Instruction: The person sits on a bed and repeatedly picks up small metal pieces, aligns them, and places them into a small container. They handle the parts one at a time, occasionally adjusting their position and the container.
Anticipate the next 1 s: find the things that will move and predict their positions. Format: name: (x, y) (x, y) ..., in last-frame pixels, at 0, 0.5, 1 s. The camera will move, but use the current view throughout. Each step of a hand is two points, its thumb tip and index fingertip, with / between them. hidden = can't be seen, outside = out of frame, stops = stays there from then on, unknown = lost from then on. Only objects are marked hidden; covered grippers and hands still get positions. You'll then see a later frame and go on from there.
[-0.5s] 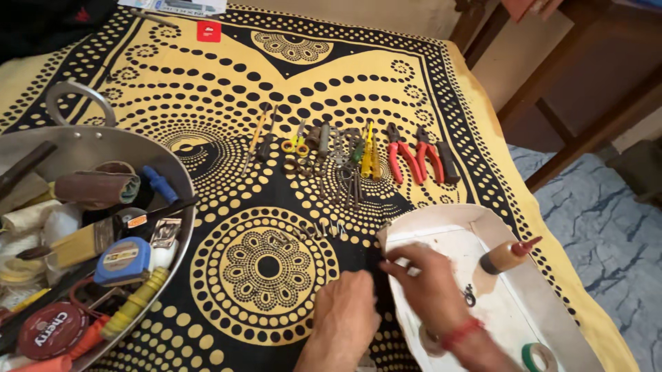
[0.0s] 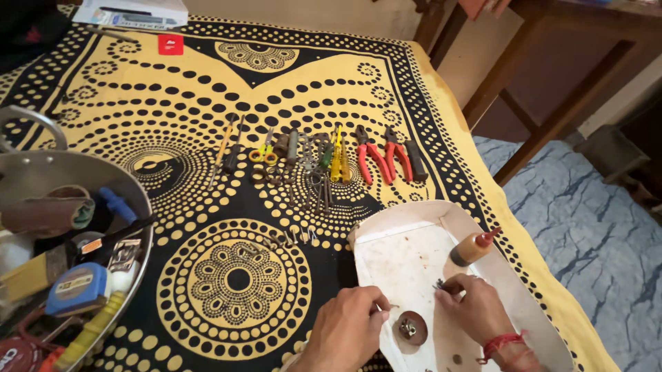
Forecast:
right hand: (438, 293)/(447, 288) (464, 304)/(466, 299) (459, 301)/(461, 298)

